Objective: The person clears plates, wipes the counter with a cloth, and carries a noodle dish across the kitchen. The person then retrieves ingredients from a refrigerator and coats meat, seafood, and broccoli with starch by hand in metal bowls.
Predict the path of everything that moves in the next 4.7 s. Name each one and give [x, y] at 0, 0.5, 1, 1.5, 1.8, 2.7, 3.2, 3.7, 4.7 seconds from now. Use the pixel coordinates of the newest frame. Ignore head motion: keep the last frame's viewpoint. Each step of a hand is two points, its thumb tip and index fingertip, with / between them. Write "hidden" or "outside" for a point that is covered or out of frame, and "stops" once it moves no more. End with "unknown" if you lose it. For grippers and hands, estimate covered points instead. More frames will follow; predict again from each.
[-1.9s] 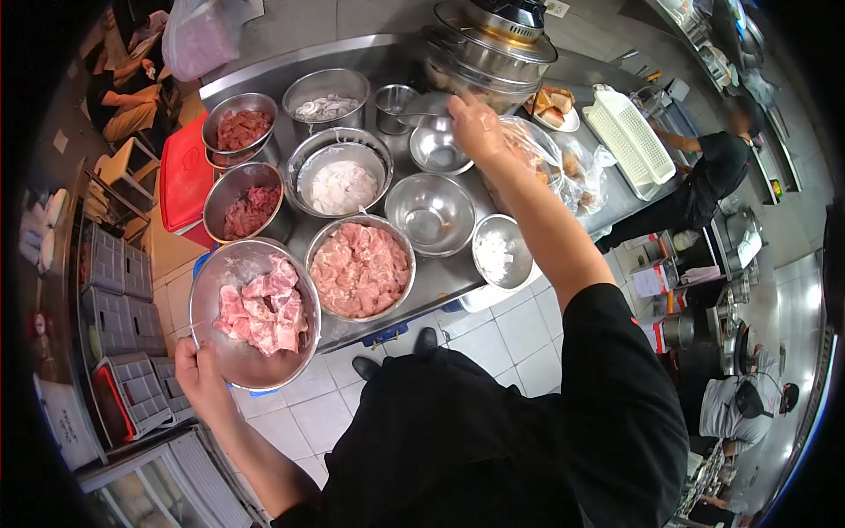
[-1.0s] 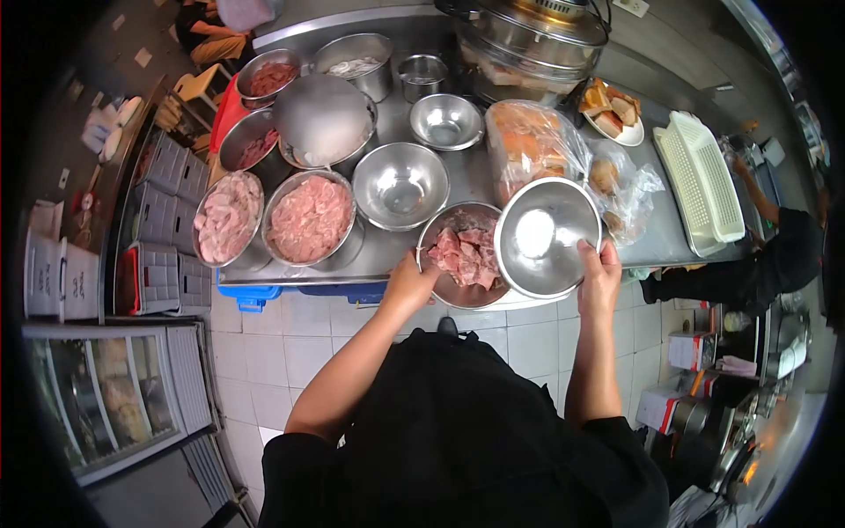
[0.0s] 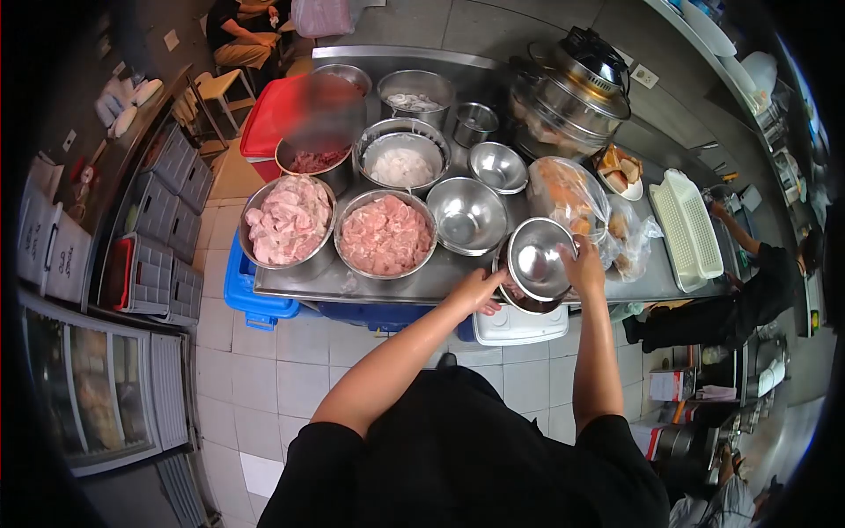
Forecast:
small steel mixing bowl: [543, 259] [527, 242] stops
steel bowl of pale fish slices: [403, 161] [403, 161] [401, 158] [389, 125] [340, 109] [330, 131] [352, 135] [338, 134] [325, 152]
left hand: [502, 269]/[489, 276] [443, 206]/[437, 215] [374, 161]/[367, 160] [352, 125]/[346, 131] [298, 110]/[299, 120] [291, 129]/[289, 139] [311, 128]/[309, 139] [303, 131]/[303, 142] [285, 151]/[282, 159]
right hand: [562, 245]/[577, 234] [439, 134]/[433, 126] [397, 130]/[395, 131] [405, 97]/[412, 95] [388, 139]/[387, 139] [407, 114]/[405, 101] [340, 148]/[341, 135] [331, 150]/[325, 143] [405, 133]/[392, 116]

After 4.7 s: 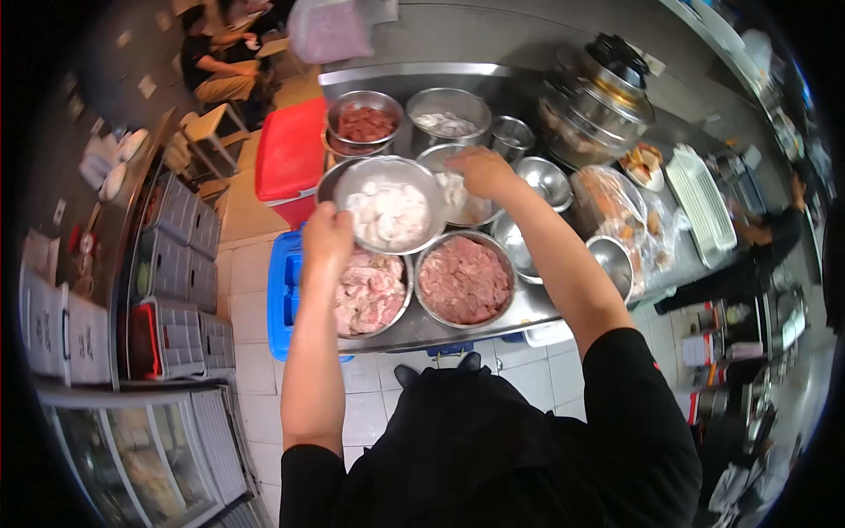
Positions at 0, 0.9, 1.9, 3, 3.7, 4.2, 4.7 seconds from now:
steel bowl of pink meat chunks: [582, 297] [582, 297] [609, 269] [362, 431] hidden hidden hidden
small steel mixing bowl: [606, 269] [615, 245] [524, 201] [329, 453] [246, 518] [200, 516] outside
steel bowl of pale fish slices: [388, 205] [563, 267] [520, 225] [337, 473] outside [198, 527] outside
left hand: [341, 210]/[337, 218] [540, 257]/[541, 265] [469, 210]/[474, 221] [310, 524]/[317, 522] unknown
right hand: [466, 170]/[448, 153] [647, 232]/[646, 228] [646, 278]/[644, 283] [376, 408]/[369, 394] [233, 517]/[234, 512] [181, 508]/[181, 505] outside

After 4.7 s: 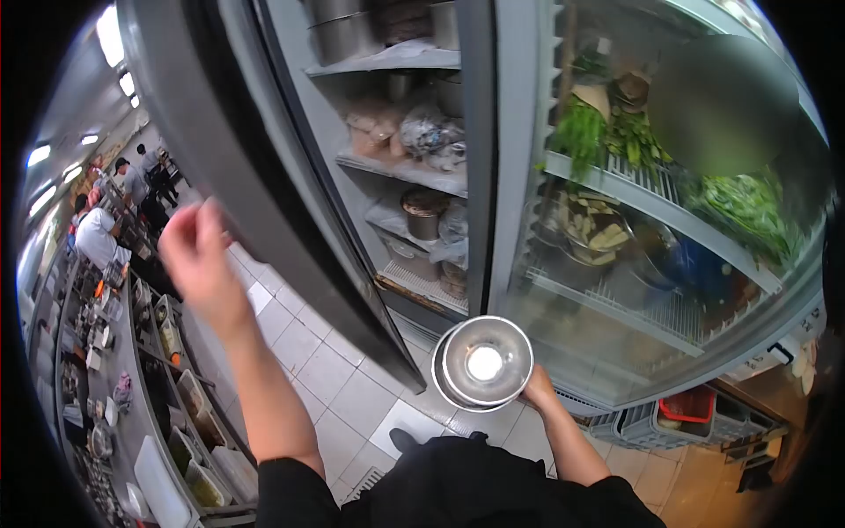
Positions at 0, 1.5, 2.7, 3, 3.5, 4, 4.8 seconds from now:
small steel mixing bowl: [487, 360] [325, 218] [347, 177] [346, 171] [355, 145] [343, 168] [338, 183]
steel bowl of pale fish slices: [475, 370] [318, 232] [341, 189] [340, 182] [349, 159] [338, 179] [332, 193]
steel refrigerator door: [251, 178] [214, 161] stops
handful of raw shrimp: hidden hidden hidden hidden [406, 96] [359, 130] [358, 144]
left hand: [205, 213]/[217, 210] [292, 227]/[313, 223] [318, 188]/[343, 183] [315, 183]/[342, 178] [317, 162]/[350, 157] [312, 178]/[342, 172] [313, 189]/[340, 186]
right hand: [514, 367]/[512, 367] [385, 76]/[388, 57] [403, 47]/[416, 41] [437, 41]/[427, 43] [401, 71]/[402, 73] [357, 136]/[358, 127] [363, 152]/[360, 145]

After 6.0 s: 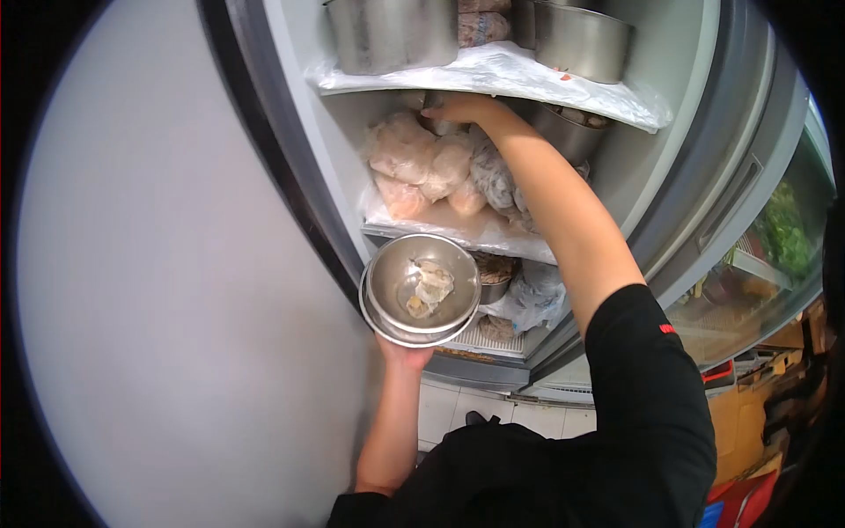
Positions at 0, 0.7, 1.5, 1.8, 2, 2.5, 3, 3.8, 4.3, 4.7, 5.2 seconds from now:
small steel mixing bowl: [424, 284] [437, 286] [469, 292] [465, 282] [457, 291] [485, 306] [500, 343] outside [539, 467] [486, 441] hidden
steel bowl of pale fish slices: [416, 301] [431, 302] [458, 297] [453, 290] [441, 288] [472, 303] [484, 347] outside [515, 467] [465, 446] hidden
handful of raw shrimp: [429, 286] [443, 289] [474, 298] [467, 299] [456, 307] [482, 316] [503, 354] outside [534, 478] [491, 453] hidden
handful of white fish pieces: hidden hidden hidden hidden hidden hidden outside outside [545, 459] [485, 437] hidden
left hand: [383, 296]/[410, 277] [401, 296]/[426, 280] [457, 263]/[485, 274] [473, 262]/[500, 292] [464, 259]/[488, 298] [489, 283]/[505, 314] [501, 333]/[522, 357] [528, 486]/[561, 514] [511, 427]/[544, 452] [455, 427]/[496, 442] unknown
right hand: [425, 103]/[433, 71] [461, 65]/[461, 52] [527, 324]/[537, 307] [487, 448]/[511, 438] [462, 503]/[488, 501] outside outside outside outside/[589, 525] outside/[593, 523] outside/[594, 519]

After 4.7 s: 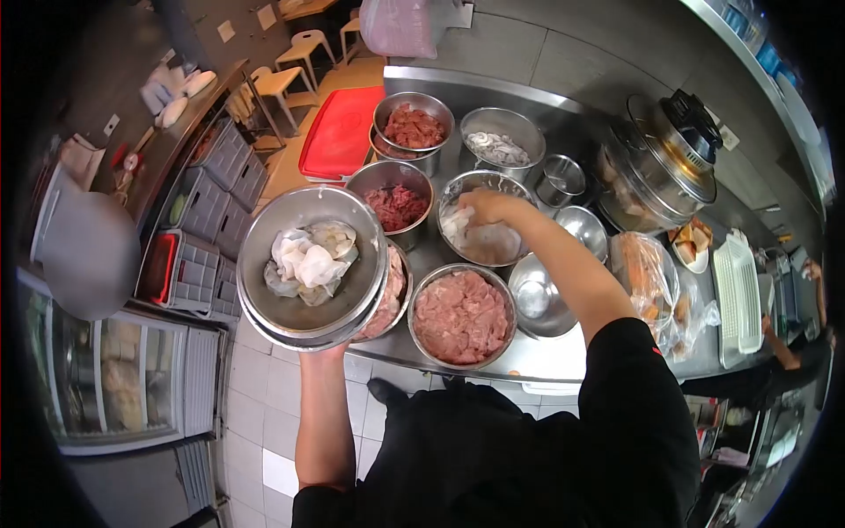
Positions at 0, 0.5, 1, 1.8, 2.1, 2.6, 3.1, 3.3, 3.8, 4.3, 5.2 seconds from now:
small steel mixing bowl: [312, 259] hidden hidden [369, 264] [280, 389] outside outside hidden hidden hidden hidden
steel bowl of pale fish slices: [313, 280] hidden hidden [374, 275] [292, 383] outside outside hidden hidden hidden hidden
handful of white seafood strips: hidden hidden [481, 199] [367, 264] [305, 361] [228, 521] outside outside hidden hidden hidden
right hand: [471, 225]/[462, 207] [468, 226]/[459, 206] [489, 213]/[479, 195] [368, 288]/[354, 264] [245, 402]/[232, 395] outside/[190, 524] outside unknown

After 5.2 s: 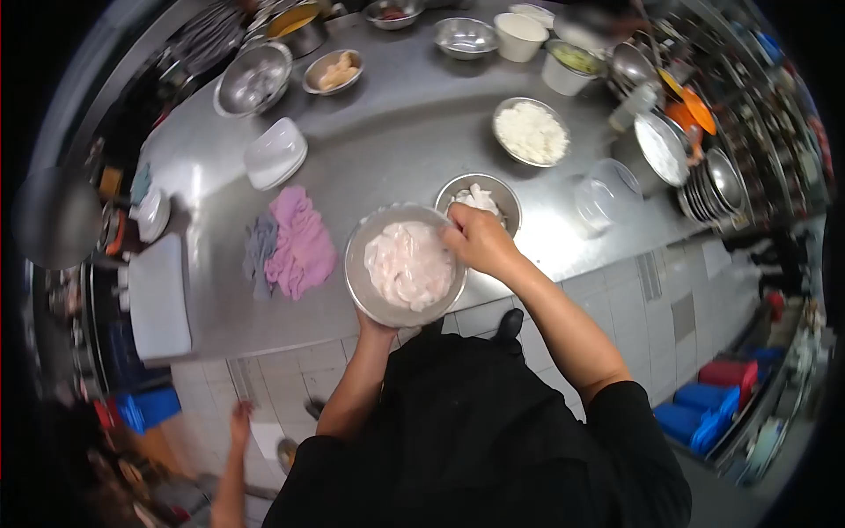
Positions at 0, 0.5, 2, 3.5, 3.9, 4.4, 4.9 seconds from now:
steel bowl of pink meat chunks: hidden [399, 259] [481, 247] stops
steel bowl of pale fish slices: [405, 264] [528, 175] [538, 191] stops
small steel bowl of starch-coated pieces: hidden hidden [408, 274] [624, 335] [613, 335] [616, 302] [689, 273]
left hand: [360, 267]/[383, 247] [365, 304]/[369, 298] [447, 273]/[457, 272] [597, 352]/[591, 354] [587, 344]/[583, 349] [601, 314]/[599, 319] [665, 286]/[663, 293]
right hand: [443, 226]/[457, 224] [589, 171]/[592, 181] [590, 212]/[575, 222] [605, 338]/[596, 329] [606, 342]/[596, 336] [634, 277]/[630, 272] [661, 164]/[654, 149]

